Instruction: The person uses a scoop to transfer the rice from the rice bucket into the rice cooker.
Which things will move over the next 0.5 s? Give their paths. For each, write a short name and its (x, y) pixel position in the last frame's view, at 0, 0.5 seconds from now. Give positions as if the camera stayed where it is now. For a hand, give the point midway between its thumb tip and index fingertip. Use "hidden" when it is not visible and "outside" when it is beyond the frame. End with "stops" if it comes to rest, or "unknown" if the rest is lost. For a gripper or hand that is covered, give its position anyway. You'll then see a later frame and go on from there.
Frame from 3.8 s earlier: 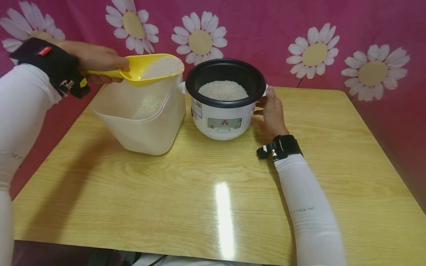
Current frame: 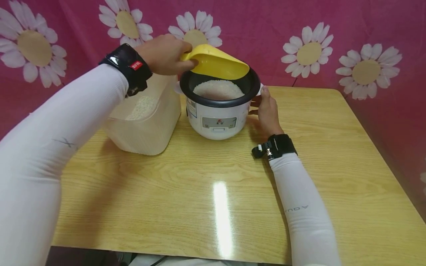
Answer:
yellow plastic scoop: (210, 61) (176, 42)
left hand: (195, 66) (163, 49)

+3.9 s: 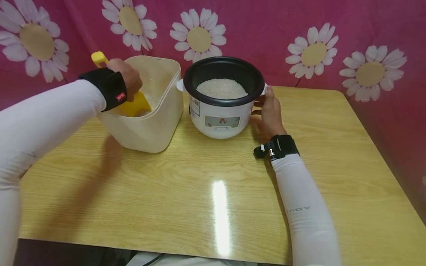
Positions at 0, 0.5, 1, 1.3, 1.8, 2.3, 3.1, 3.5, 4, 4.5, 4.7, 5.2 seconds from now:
yellow plastic scoop: (134, 103) (132, 106) (134, 110) (136, 109) stops
left hand: (130, 98) (130, 104) (136, 108) (138, 108) (143, 109) stops

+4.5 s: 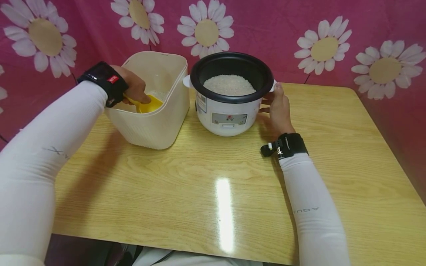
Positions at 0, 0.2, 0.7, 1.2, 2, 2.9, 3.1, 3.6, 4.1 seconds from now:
yellow plastic scoop: (145, 106) (145, 105) (146, 105) (146, 105) (145, 105) (148, 94) (147, 90) (146, 79) (136, 70)
left hand: (152, 102) (151, 102) (152, 101) (152, 101) (150, 104) (150, 90) (149, 86) (145, 77) (133, 76)

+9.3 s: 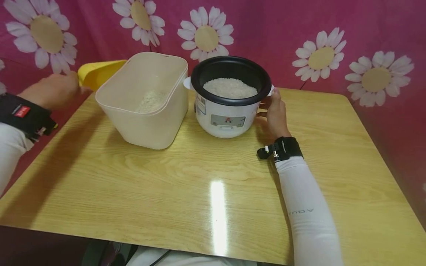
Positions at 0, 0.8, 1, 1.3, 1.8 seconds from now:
yellow plastic scoop: (93, 75) (96, 115) (101, 123) (102, 125) hidden
left hand: (92, 92) (94, 129) (97, 130) (99, 132) unknown

